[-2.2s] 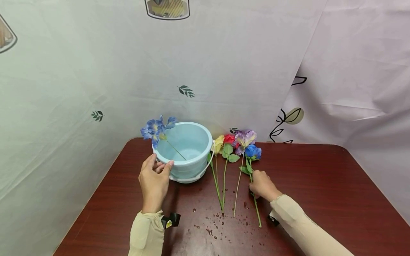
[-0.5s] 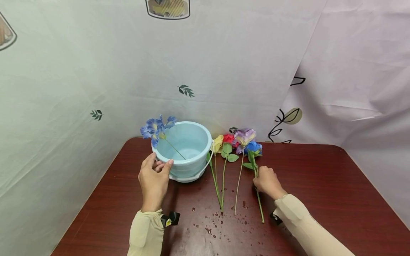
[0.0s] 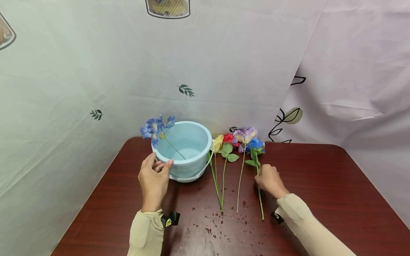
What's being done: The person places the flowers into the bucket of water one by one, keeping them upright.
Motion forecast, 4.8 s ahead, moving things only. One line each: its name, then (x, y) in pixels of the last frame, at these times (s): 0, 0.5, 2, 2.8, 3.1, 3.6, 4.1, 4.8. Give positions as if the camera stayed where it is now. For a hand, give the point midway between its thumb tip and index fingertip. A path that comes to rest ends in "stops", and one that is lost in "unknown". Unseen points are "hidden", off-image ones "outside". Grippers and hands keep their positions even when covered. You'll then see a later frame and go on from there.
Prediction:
blue rose with green leaves: (256, 160) (261, 158) (258, 148) (248, 137) (245, 134) (235, 129) (225, 125) (216, 120)
right hand: (259, 181) (262, 180) (258, 168) (246, 158) (242, 155) (231, 150) (222, 146) (211, 141)

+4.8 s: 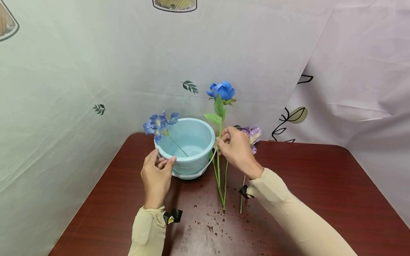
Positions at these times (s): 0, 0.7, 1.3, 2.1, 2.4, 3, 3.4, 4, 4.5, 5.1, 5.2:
blue rose with green leaves: (221, 118) (213, 116) (211, 109) (215, 99) (217, 95) (217, 92) (208, 99) (199, 109) (194, 115) (187, 121) (187, 122)
right hand: (215, 139) (208, 135) (204, 128) (205, 117) (205, 113) (205, 111) (200, 119) (195, 128) (191, 134) (189, 139) (190, 140)

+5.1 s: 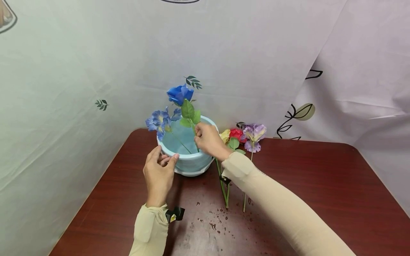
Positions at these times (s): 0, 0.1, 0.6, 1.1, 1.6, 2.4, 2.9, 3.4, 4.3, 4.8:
blue rose with green leaves: (190, 118) (190, 119) (185, 122) (186, 123) (190, 119) (184, 124) (190, 122) stops
right hand: (192, 137) (193, 137) (193, 140) (195, 139) (195, 135) (193, 138) (193, 136) (191, 133) (198, 123) (204, 120)

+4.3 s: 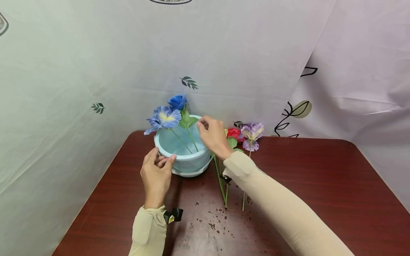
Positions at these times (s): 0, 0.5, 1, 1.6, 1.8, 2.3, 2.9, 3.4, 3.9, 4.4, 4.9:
right hand: (194, 123) (200, 120) (213, 120) (227, 123) (231, 125) (241, 131) (250, 140) (251, 148) (250, 154) (250, 157) (248, 160)

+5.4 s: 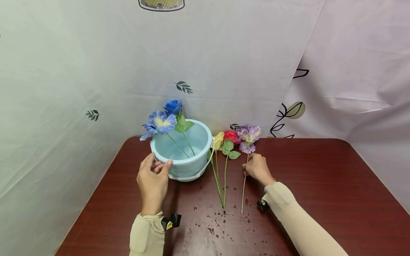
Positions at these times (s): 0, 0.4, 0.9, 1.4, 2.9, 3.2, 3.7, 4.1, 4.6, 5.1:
purple iris flower: (248, 154) (248, 153) (249, 154) (249, 154) (252, 152) (252, 150) (251, 147) (251, 142) (250, 139) (248, 136)
right hand: (243, 164) (244, 164) (245, 164) (245, 164) (250, 160) (250, 158) (250, 154) (248, 150) (247, 148) (244, 146)

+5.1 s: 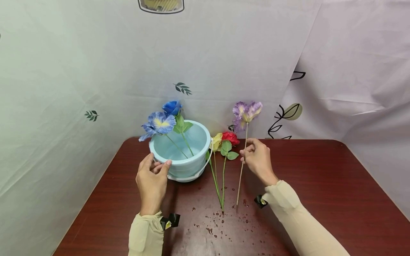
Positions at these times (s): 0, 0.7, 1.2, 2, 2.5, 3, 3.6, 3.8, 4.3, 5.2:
purple iris flower: (246, 136) (243, 129) (242, 123) (237, 113) (233, 104) (232, 98) (235, 92) (231, 93) (216, 106) (202, 114)
right hand: (242, 146) (237, 141) (235, 135) (228, 127) (223, 119) (220, 112) (218, 108) (215, 111) (206, 120) (194, 133)

